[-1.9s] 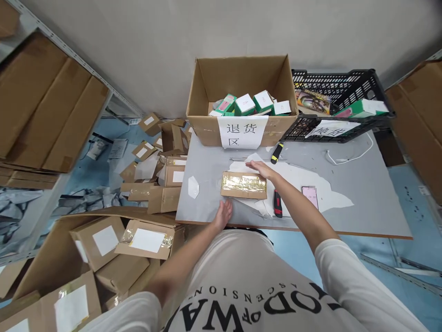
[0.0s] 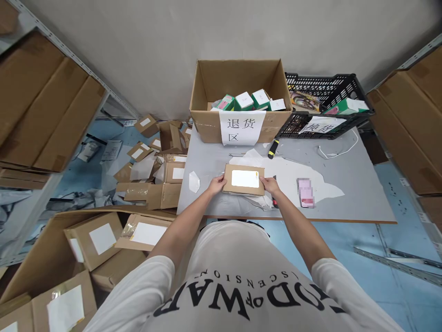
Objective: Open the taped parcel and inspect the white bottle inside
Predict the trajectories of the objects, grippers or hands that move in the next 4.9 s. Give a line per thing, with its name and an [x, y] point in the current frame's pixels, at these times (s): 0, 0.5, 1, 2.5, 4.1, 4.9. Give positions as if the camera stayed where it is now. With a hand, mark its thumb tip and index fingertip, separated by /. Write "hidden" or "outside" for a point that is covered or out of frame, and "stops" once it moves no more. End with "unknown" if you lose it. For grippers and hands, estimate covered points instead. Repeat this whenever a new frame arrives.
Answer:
left hand: [229, 178]/[228, 175] [223, 188]/[221, 180] [225, 190]/[226, 184] [226, 195]/[228, 190] [226, 196]/[226, 187] [223, 177]/[221, 186]

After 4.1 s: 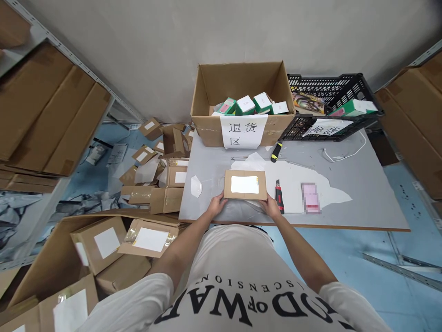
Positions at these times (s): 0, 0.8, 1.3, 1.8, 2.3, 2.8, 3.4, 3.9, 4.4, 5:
red and black utility knife: [279, 196] [279, 196] [279, 196] [279, 193] [279, 193] [278, 195] [277, 197] [277, 195] [279, 201] [282, 211]
left hand: [228, 201]/[228, 192] [225, 182]/[223, 192] [226, 186]/[225, 187] [226, 187]/[223, 185] [226, 188]/[222, 180] [241, 201]/[234, 175] [242, 203]/[240, 174] stops
right hand: [261, 202]/[262, 190] [264, 183]/[267, 191] [261, 183]/[262, 188] [276, 200]/[281, 198] [279, 202]/[282, 196] [280, 202]/[281, 192] [280, 203]/[280, 193] [280, 200]/[279, 190] [281, 204]/[279, 194] [284, 216]/[280, 206]

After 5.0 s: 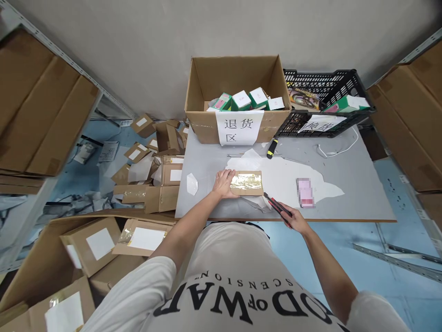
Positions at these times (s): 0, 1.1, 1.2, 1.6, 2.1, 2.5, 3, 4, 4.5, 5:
red and black utility knife: [278, 207] [231, 182] [231, 183] [247, 184] [276, 184] [284, 189] [271, 187] [275, 198] stops
left hand: [238, 198]/[236, 172] [234, 206]/[237, 193] [234, 206]/[237, 194] [233, 206]/[237, 194] [233, 206]/[238, 193] [232, 206]/[237, 193] [234, 209]/[238, 194] [221, 181]/[229, 177] [220, 174]/[232, 174] unknown
right hand: [280, 212]/[276, 202] [242, 184]/[231, 179] [242, 185]/[230, 180] [258, 183]/[245, 182] [289, 185]/[272, 181] [292, 197]/[286, 185] [268, 197]/[271, 188] [252, 175]/[250, 184] [253, 190]/[245, 194] [257, 175]/[256, 174]

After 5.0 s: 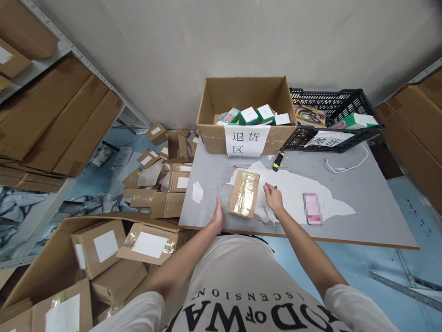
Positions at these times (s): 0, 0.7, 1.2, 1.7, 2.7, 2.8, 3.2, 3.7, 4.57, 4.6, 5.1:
red and black utility knife: [277, 212] [277, 212] [277, 212] [277, 212] [271, 201] [270, 203] [271, 205] [271, 202] [275, 214] [275, 214] [284, 204]
right hand: [263, 186]/[261, 185] [254, 174]/[252, 175] [264, 187]/[259, 187] unknown

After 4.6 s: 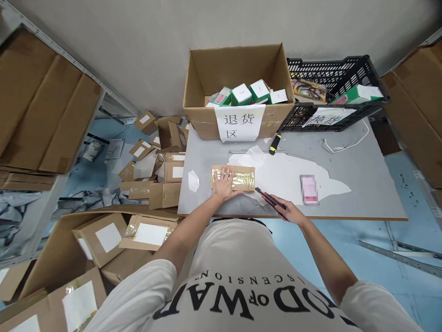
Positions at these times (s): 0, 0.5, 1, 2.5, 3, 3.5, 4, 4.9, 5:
red and black utility knife: [271, 201] [281, 189] [275, 187] [241, 196] stops
right hand: [275, 206]/[269, 195] [282, 195]/[282, 184] [270, 194]/[275, 185] [233, 166]/[233, 166] [240, 161]/[240, 154] [229, 191]/[229, 177] [231, 189]/[229, 186] [239, 180]/[237, 176] [241, 178]/[239, 176]

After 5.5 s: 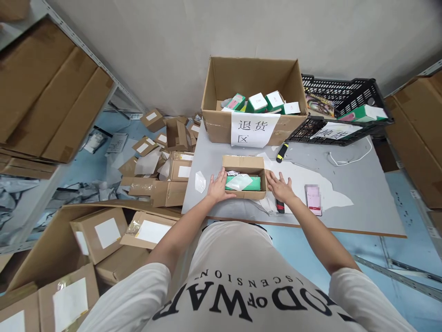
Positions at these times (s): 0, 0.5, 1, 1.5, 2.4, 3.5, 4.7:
small taped cardboard parcel: [244, 180] [244, 179] [244, 179] [243, 180] [244, 178] [246, 179] [234, 167]
green and white product box: [244, 184] [244, 184] [244, 184] [243, 183] [238, 183] [239, 181] [278, 197]
right hand: [269, 184]/[266, 174] [251, 183]/[245, 181] [250, 176]/[250, 177] [231, 188]/[225, 181] [231, 189]/[226, 177] [239, 187]/[238, 175] [268, 177]/[269, 160]

